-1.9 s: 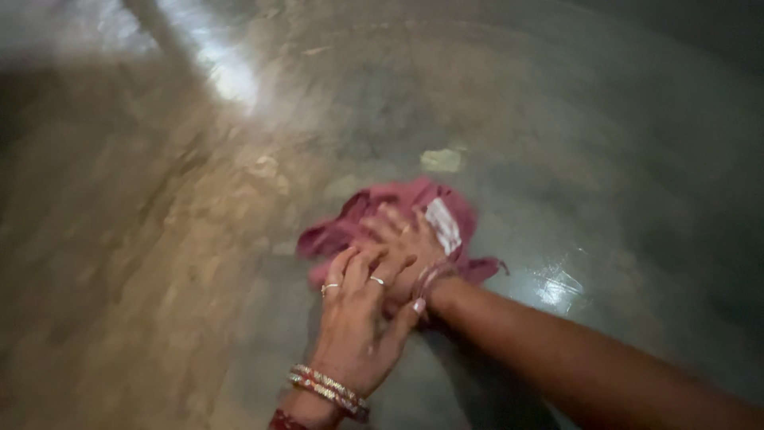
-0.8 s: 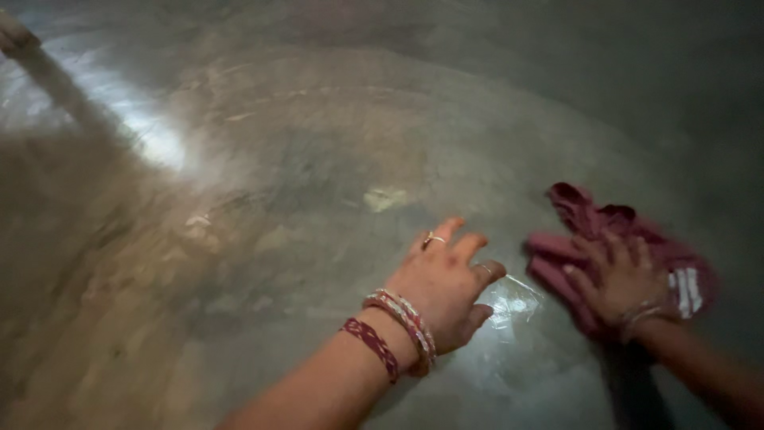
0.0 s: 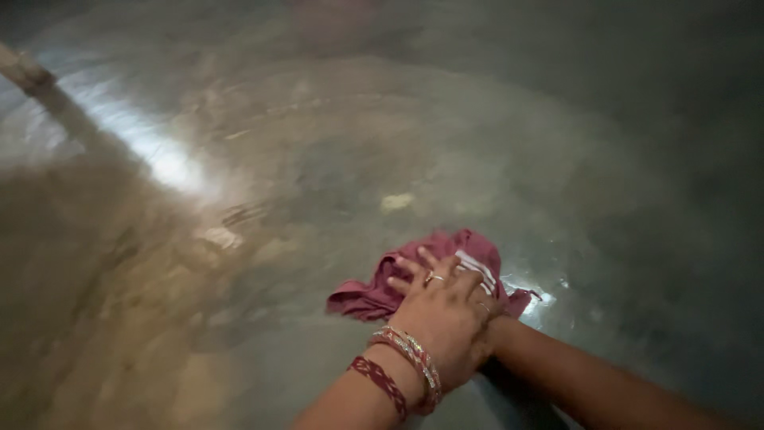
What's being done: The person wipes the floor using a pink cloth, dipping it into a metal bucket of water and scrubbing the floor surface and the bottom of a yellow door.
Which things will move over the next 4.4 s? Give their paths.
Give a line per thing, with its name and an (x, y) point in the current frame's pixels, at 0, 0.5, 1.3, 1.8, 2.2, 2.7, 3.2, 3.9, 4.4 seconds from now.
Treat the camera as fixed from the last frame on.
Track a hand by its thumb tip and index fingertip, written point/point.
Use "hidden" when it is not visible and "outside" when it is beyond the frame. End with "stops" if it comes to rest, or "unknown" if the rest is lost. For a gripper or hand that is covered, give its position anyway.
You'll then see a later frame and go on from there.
pink cloth: (430, 275) (543, 203) (669, 283) (487, 303) (470, 229) (646, 169) outside outside outside
left hand: (480, 351)/(487, 300) (510, 323)/(521, 279) (569, 271)/(590, 231) (550, 291)/(578, 249) (540, 277)/(548, 240) (551, 261)/(559, 218) (592, 267)/(624, 211) outside (707, 351)/outside
right hand: (407, 326)/(388, 287) (516, 209)/(526, 179) (629, 298)/(650, 257) (482, 324)/(477, 289) (466, 255)/(457, 228) (620, 174)/(639, 145) (749, 235)/outside outside outside

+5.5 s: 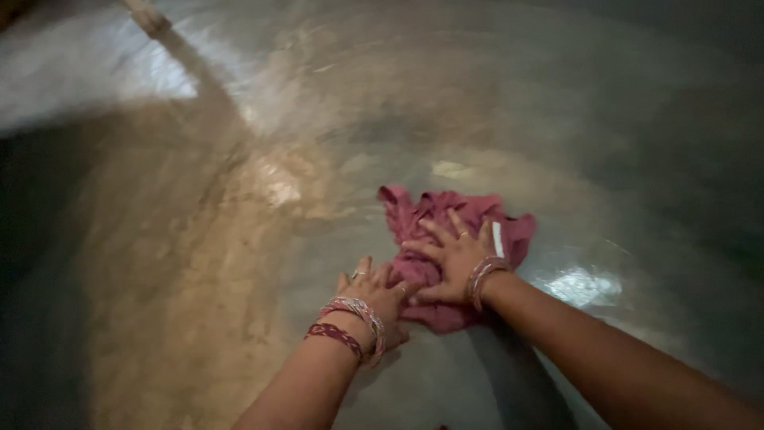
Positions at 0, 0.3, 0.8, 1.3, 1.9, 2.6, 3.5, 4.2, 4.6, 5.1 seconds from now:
pink cloth: (451, 251) (443, 233) (442, 231) (437, 235) (429, 294) (384, 253) (527, 352) (563, 232) (513, 226) (491, 259)
left hand: (405, 338)/(413, 287) (398, 345)/(400, 291) (375, 357)/(374, 304) (320, 394)/(323, 338) (312, 414)/(313, 350) (314, 408)/(289, 322) (433, 375)/(415, 297) (380, 407)/(366, 335) (383, 385)/(365, 311) (356, 364)/(343, 279)
right hand: (419, 308)/(407, 248) (401, 277)/(403, 221) (402, 275)/(408, 218) (407, 280)/(409, 220) (412, 352)/(391, 279) (353, 290)/(358, 234) (519, 429)/(486, 347) (533, 253)/(539, 207) (486, 269)/(494, 209) (478, 302)/(467, 242)

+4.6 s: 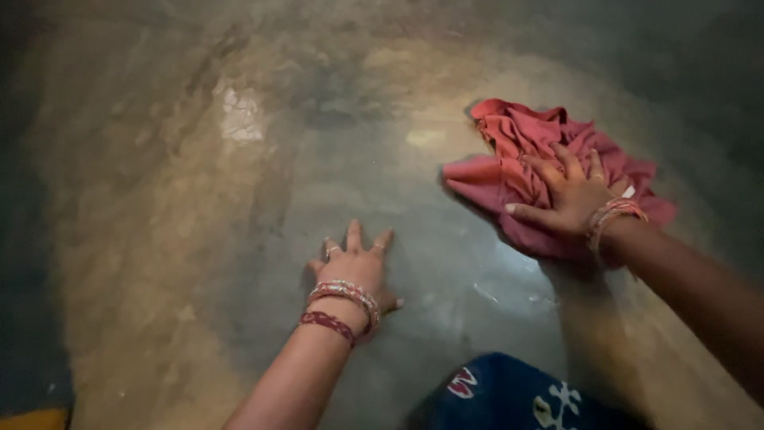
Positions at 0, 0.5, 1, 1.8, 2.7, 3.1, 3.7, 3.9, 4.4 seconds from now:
pink cloth: (552, 179) (520, 209) (516, 187) (499, 198) (506, 208) (669, 243) outside outside outside
left hand: (401, 305)/(390, 231) (370, 283)/(367, 197) (373, 260)/(367, 202) (372, 293)/(367, 200) (380, 273)/(380, 225) (443, 304)/(447, 238) (538, 280)/(542, 221) (531, 282)/(536, 224) (531, 292)/(538, 235)
right hand: (515, 217)/(532, 161) (499, 248)/(495, 190) (501, 214)/(492, 183) (489, 255)/(466, 194) (456, 245)/(471, 198) (609, 251)/(650, 218) (708, 238)/outside (724, 216)/outside (756, 225)/outside

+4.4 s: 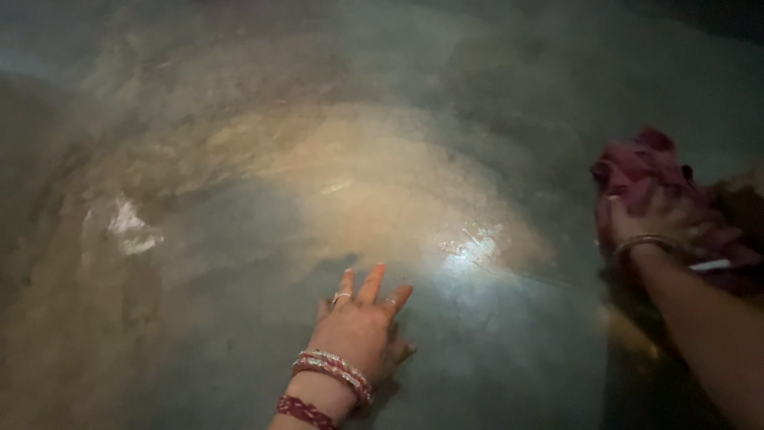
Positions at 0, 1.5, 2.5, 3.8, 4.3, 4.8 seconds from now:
pink cloth: (666, 209) (282, 421) outside outside outside (249, 406)
left hand: (410, 351)/(406, 287) outside/(330, 370) outside/(214, 404) outside outside outside/(295, 368)
right hand: (608, 196)/(661, 185) (292, 344)/(282, 308) (229, 425)/(222, 377) (230, 426)/(228, 380) (265, 395)/(260, 357) (282, 372)/(275, 340)

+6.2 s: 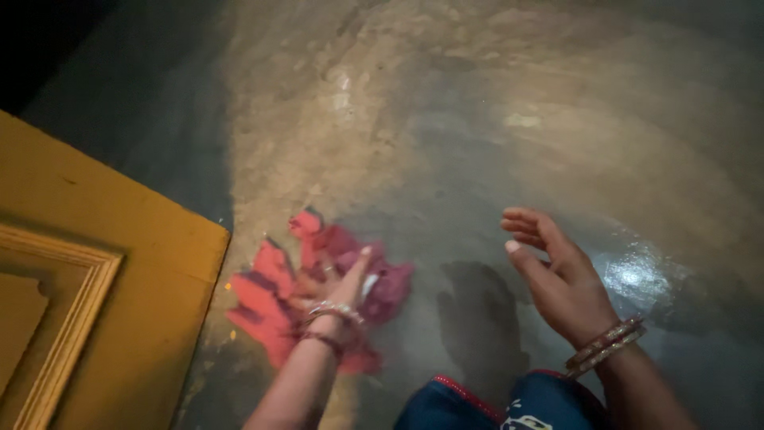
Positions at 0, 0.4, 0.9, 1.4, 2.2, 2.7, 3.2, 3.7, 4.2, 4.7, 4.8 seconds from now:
pink cloth: (320, 293) (505, 265) (490, 248) (335, 249) (416, 267) (632, 253) (547, 232) (714, 146) outside outside outside
left hand: (371, 253)/(318, 252) (534, 193)/(523, 189) (541, 304)/(551, 247) (360, 236)/(345, 200) (472, 235)/(408, 222) (609, 200)/(607, 208) (569, 212)/(562, 204) (634, 233)/(620, 206) (737, 271)/(763, 214) (753, 281)/(760, 215) (752, 278)/(757, 214)
right hand: (512, 246)/(508, 215) (577, 241)/(574, 208) (583, 247)/(578, 213) (572, 254)/(568, 220) (587, 247)/(583, 215) (687, 246)/(700, 203) (526, 292)/(503, 258) (653, 151)/(665, 121) outside outside outside

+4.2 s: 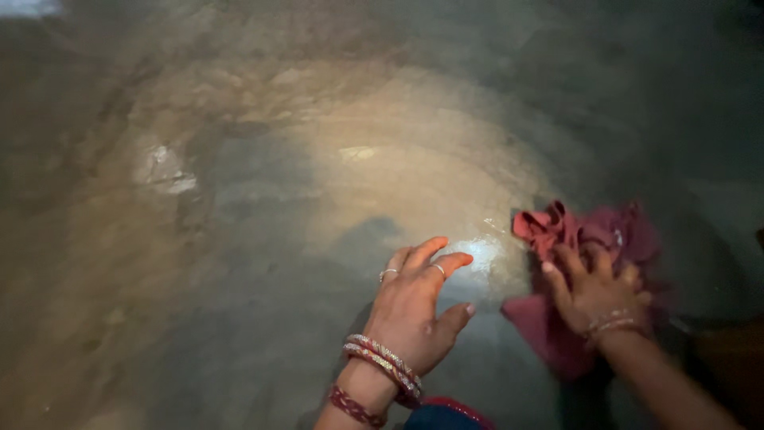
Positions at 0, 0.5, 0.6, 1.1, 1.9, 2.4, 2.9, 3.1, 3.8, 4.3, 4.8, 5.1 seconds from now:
pink cloth: (587, 281) (513, 299) (507, 295) (493, 228) (586, 281) (473, 311) (387, 362) (372, 354) (188, 419) outside (281, 343) (164, 410)
left hand: (465, 310)/(466, 259) (480, 313)/(471, 258) (480, 310)/(469, 257) (502, 322)/(497, 260) (551, 337)/(547, 273) (467, 343)/(469, 284) (306, 406)/(313, 316) outside/(233, 414) outside outside outside outside
right hand: (550, 275)/(565, 254) (514, 287)/(495, 262) (531, 319)/(503, 277) (456, 256)/(443, 214) (569, 293)/(610, 268) (452, 338)/(450, 306) (474, 343)/(386, 325) (402, 403)/(313, 369) outside outside (248, 387)/(224, 310) outside/(73, 404)

